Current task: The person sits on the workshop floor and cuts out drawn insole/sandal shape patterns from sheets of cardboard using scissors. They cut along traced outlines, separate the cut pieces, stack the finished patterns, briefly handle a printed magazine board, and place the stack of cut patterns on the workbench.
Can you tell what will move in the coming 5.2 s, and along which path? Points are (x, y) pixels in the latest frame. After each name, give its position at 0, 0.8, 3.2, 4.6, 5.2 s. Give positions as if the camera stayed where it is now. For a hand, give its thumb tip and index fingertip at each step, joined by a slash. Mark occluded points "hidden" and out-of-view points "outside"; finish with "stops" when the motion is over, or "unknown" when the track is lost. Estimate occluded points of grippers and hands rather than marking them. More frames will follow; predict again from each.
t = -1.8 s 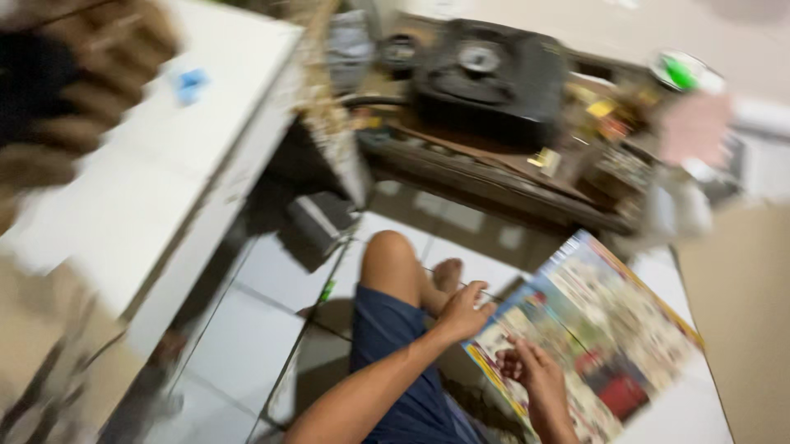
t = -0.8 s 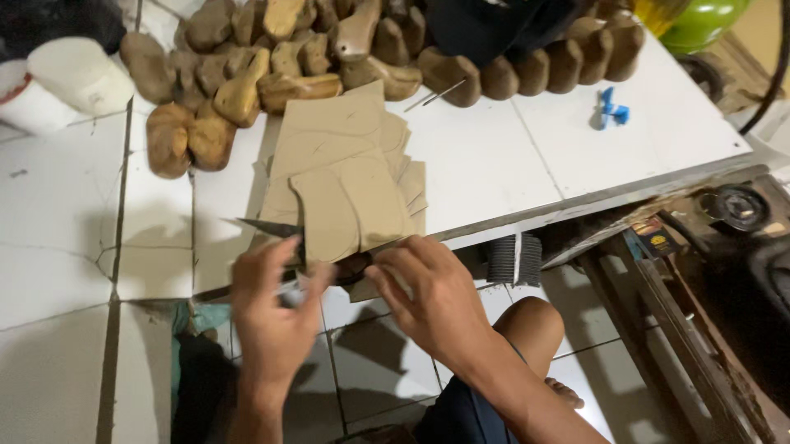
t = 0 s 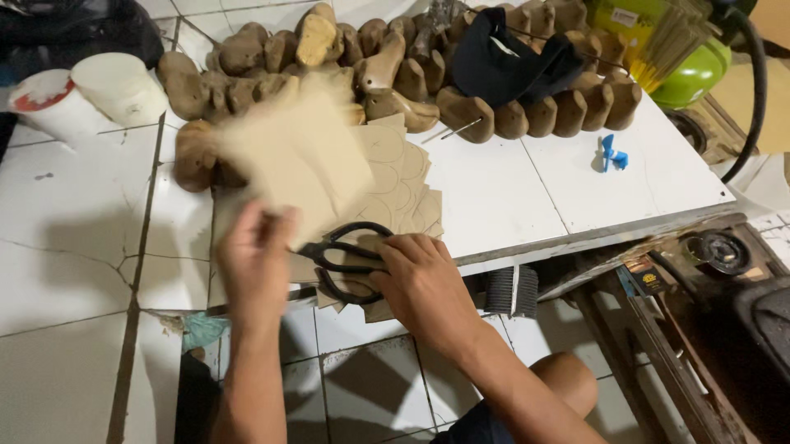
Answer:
black scissors: (336, 257) (457, 264) outside (560, 390) (556, 399)
small cardboard piece with two outlines: (296, 160) (316, 217) (386, 187) (420, 195) (414, 182)
left hand: (288, 213)/(278, 199) (296, 232)/(299, 219) (375, 200)/(354, 168) (573, 400)/(589, 405) (406, 223)/(384, 187)
right hand: (380, 277)/(374, 244) (440, 294)/(445, 281) outside (589, 420)/(560, 415) (530, 428)/(527, 418)

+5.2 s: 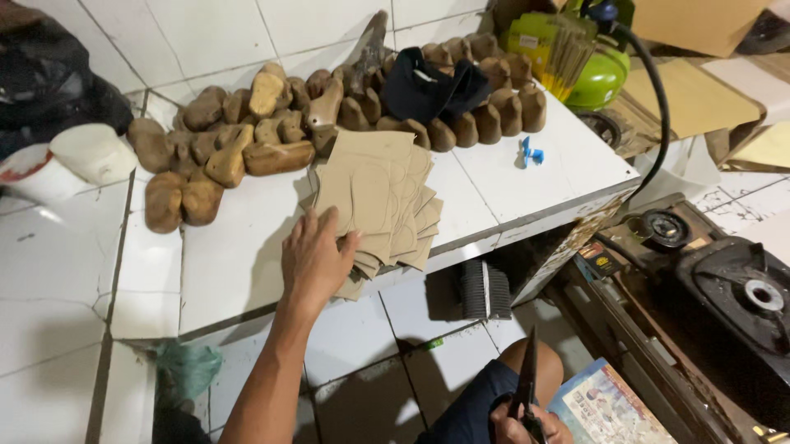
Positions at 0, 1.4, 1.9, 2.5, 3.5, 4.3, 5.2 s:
black scissors: (527, 388) (476, 333) (522, 374) (548, 387) outside outside outside
small cardboard piece with two outlines: (354, 197) (254, 239) (254, 239) (254, 239) hidden hidden hidden
cardboard sheet with X-marked outlines: (373, 150) (373, 150) (373, 150) (361, 192) (698, 396) outside outside
left hand: (356, 235)/(333, 206) (471, 334)/(488, 333) (343, 245)/(307, 224) (338, 241)/(303, 238) (606, 332)/(618, 324) outside outside
right hand: (509, 421)/(505, 412) (516, 365)/(507, 354) (521, 402)/(496, 391) (530, 409)/(516, 411) outside outside outside

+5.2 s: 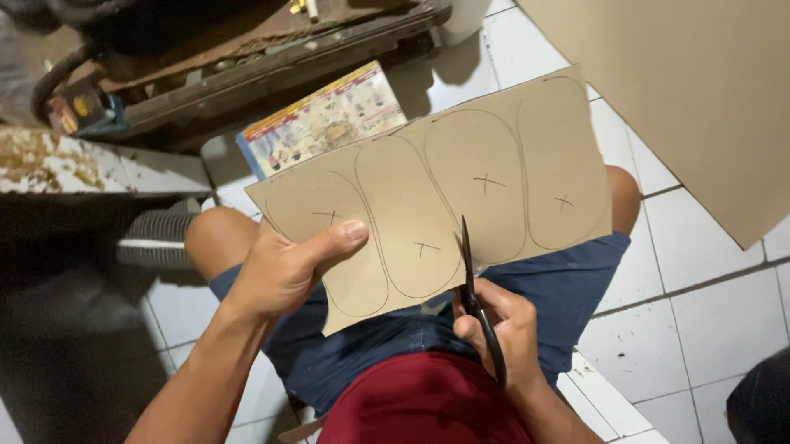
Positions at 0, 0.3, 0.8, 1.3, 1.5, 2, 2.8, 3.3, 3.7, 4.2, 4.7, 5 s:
black scissors: (473, 298) (470, 300) (458, 290) (451, 290) (447, 288) (446, 283) (416, 235) (437, 221) (423, 238) (376, 232) (276, 240) (293, 239)
cardboard sheet with X-marked outlines: (432, 197) (441, 196) (388, 202) (317, 243) (314, 244) (299, 248) (224, 196) (181, 204) stops
cardboard half with two X-marked outlines: hidden hidden hidden hidden hidden hidden (387, 209) (391, 204) (286, 159) (297, 155) stops
left hand: (354, 229)/(360, 193) (355, 233)/(360, 200) (340, 238)/(346, 201) (339, 257)/(347, 223) (338, 261)/(347, 229) (334, 265)/(344, 230) (248, 191)/(245, 181) (382, 202)/(381, 209) (259, 208)/(256, 188) (104, 338)/(53, 332) outside outside
right hand: (454, 325)/(460, 311) (456, 334)/(453, 308) (446, 330)/(449, 308) (444, 308)/(440, 292) (431, 301)/(429, 285) (441, 308)/(432, 296) (401, 242)/(409, 259) (421, 223)/(435, 240) (420, 253)/(408, 256) (372, 251)/(373, 246) (290, 264)/(290, 261) (306, 260)/(317, 263)

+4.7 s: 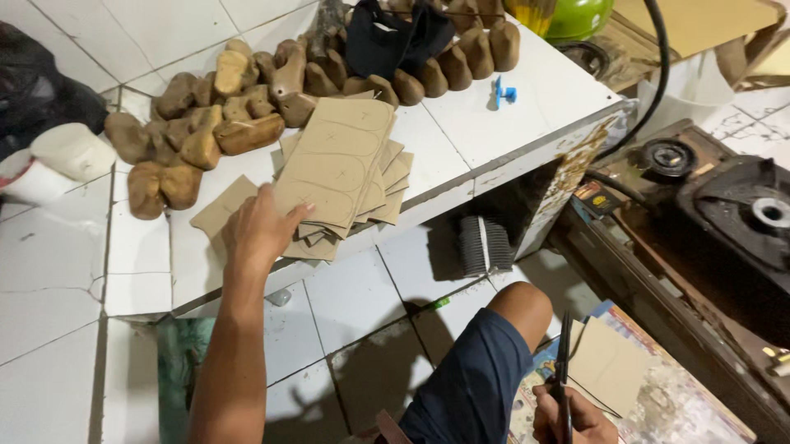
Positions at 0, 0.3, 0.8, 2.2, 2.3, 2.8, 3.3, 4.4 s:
black scissors: (562, 380) (568, 396) outside outside outside outside outside outside
second cardboard sheet with X-marked outlines: (336, 160) (337, 136) (735, 380) outside outside outside outside (596, 388)
left hand: (310, 206)/(270, 192) (305, 180)/(271, 146) (585, 301)/(601, 289) outside outside outside outside (588, 373)/(594, 368)
right hand: (543, 395)/(540, 392) (554, 414)/(545, 420) outside outside outside outside outside outside

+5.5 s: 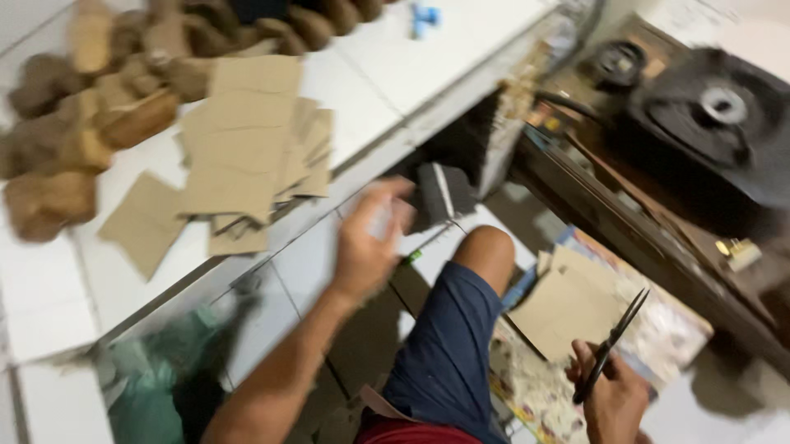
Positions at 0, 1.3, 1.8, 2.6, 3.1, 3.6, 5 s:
black scissors: (607, 348) outside outside outside outside outside outside
cardboard sheet with outlines and half line: (243, 136) (762, 340) (779, 354) (771, 404) (775, 426) (709, 437) (572, 355)
left hand: (398, 214)/(394, 191) (617, 276)/(634, 247) (645, 335)/(669, 305) (629, 362)/(654, 333) (630, 363)/(647, 343) (633, 382)/(642, 374) (565, 335)/(571, 320)
right hand: (581, 350)/(581, 355) outside/(617, 434) outside/(635, 433) outside outside outside (579, 415)/(563, 436)

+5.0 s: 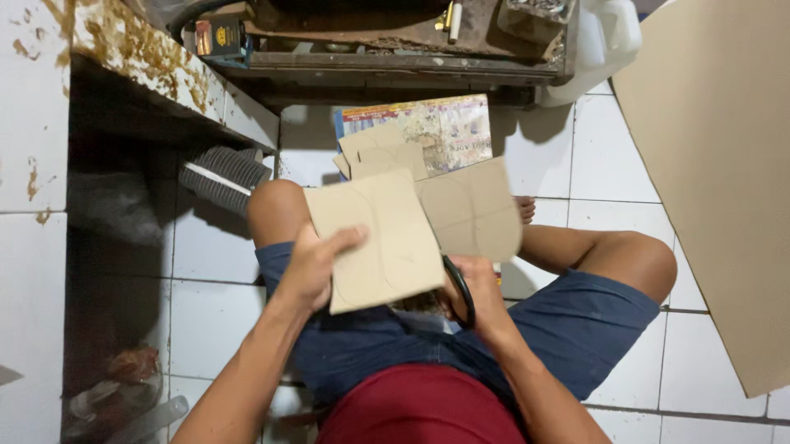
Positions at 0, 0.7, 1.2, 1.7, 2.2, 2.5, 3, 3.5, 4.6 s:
black scissors: (454, 284) (464, 216) (547, 214) (409, 203) (302, 267) (350, 240) (345, 273) (423, 268) (465, 284)
cardboard sheet with outlines and half line: (374, 241) (382, 190) (361, 182) (361, 182) (361, 182) (361, 182) (361, 182) hidden hidden
cardboard sheet with three outlines: hidden hidden outside outside outside outside (113, 266) (277, 169) (383, 186)
left hand: (358, 229)/(361, 208) (359, 191)/(325, 169) (223, 272)/(224, 255) outside outside outside outside (54, 233)/(151, 141) (322, 250)/(329, 224)
right hand: (431, 267)/(437, 290) (464, 222)/(479, 207) (515, 217)/(531, 210) (397, 218)/(401, 223) (298, 297)/(309, 293) (352, 268)/(357, 270) (369, 308)/(357, 287) (421, 300)/(396, 271) (451, 328)/(449, 294)

